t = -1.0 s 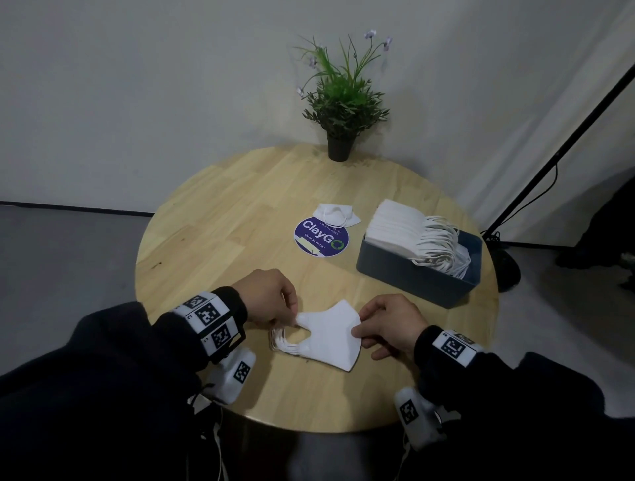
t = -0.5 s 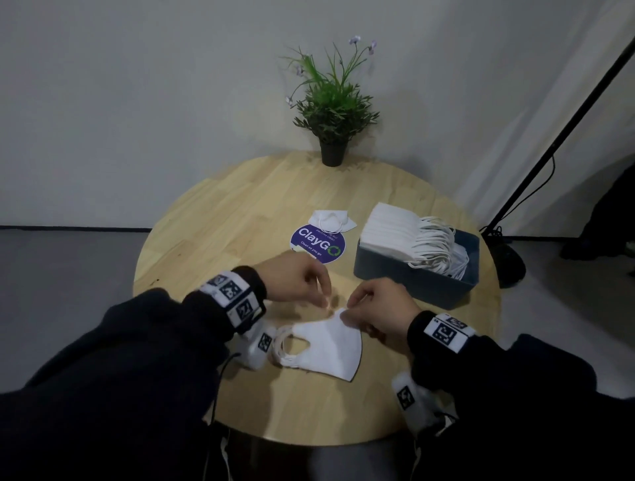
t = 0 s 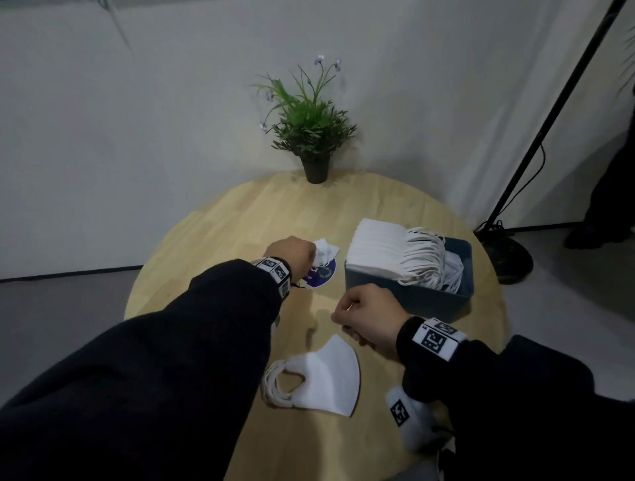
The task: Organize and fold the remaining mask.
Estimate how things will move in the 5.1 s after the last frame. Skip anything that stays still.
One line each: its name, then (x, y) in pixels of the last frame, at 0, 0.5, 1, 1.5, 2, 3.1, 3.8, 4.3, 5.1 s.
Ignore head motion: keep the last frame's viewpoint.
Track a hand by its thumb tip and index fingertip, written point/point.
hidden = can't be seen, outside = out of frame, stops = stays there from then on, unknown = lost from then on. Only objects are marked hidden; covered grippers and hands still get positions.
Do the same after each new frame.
white face mask: (323, 253) (313, 311) (251, 303) (297, 290) (326, 321) (326, 331) (319, 378) (322, 380) (332, 382)
left hand: (316, 259)/(303, 263) (289, 283)/(298, 285) (231, 263)/(232, 266) (229, 253)/(240, 259) (291, 338)/(286, 341) (292, 335)/(287, 337) (284, 374)/(278, 363) (295, 362)/(275, 348) (303, 380)/(315, 342)
right hand: (334, 316)/(341, 320) (317, 290)/(320, 311) (321, 271)/(314, 293) (322, 288)/(322, 290) (352, 302)/(344, 303) (357, 313)/(356, 312) (358, 369)/(361, 356) (346, 361)/(361, 348) (346, 377)/(336, 359)

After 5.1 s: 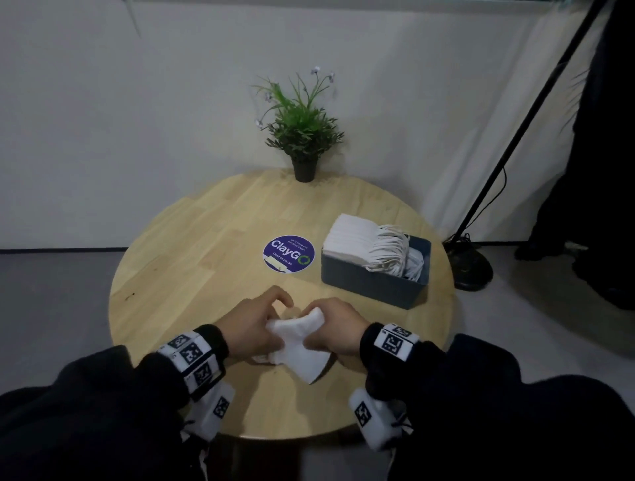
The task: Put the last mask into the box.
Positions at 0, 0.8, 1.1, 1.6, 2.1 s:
white face mask: (301, 343) (440, 240) (431, 254) hidden hidden
small stack of white face masks: (301, 346) (445, 243) (436, 256) hidden hidden
blue-gray box of masks: (375, 264) (375, 264) (375, 264) (372, 263) (288, 245)
left hand: (276, 344)/(289, 313) (425, 235)/(421, 232) (412, 249)/(409, 261) (343, 229)/(333, 225) (248, 236)/(251, 240)
right hand: (313, 343)/(306, 328) (432, 238)/(436, 234) (431, 250)/(429, 251) (416, 241)/(411, 262) (327, 223)/(319, 239)

